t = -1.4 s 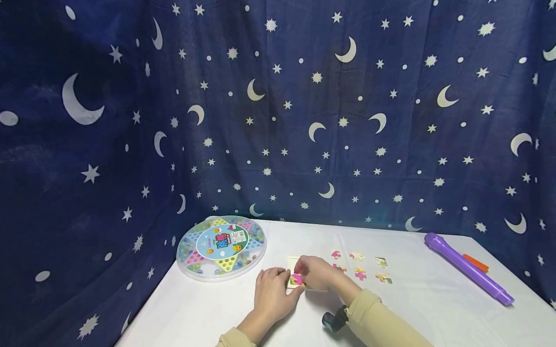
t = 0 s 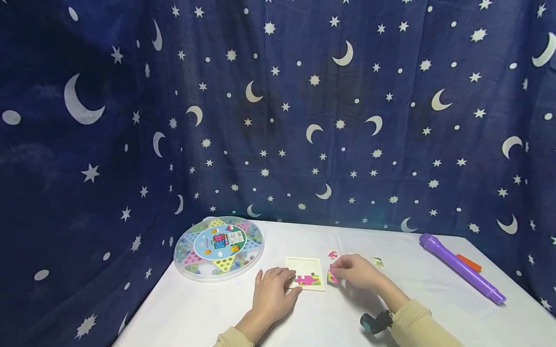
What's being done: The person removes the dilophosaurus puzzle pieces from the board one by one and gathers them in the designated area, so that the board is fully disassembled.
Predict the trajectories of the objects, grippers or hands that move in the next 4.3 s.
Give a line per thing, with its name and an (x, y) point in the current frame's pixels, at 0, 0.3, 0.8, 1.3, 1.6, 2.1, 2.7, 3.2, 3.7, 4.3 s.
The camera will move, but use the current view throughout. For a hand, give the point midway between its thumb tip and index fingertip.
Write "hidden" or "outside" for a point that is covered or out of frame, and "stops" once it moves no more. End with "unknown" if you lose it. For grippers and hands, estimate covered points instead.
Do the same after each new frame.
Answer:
mostly pink puzzle piece: (307, 280) (307, 280) (307, 280) (309, 280) (307, 280) (304, 279) (312, 271) (356, 290) (358, 290) hidden
right hand: (334, 275) (342, 283) (322, 277) (314, 282) (312, 283) (312, 281) (318, 273) (361, 287) (352, 283) (316, 282)

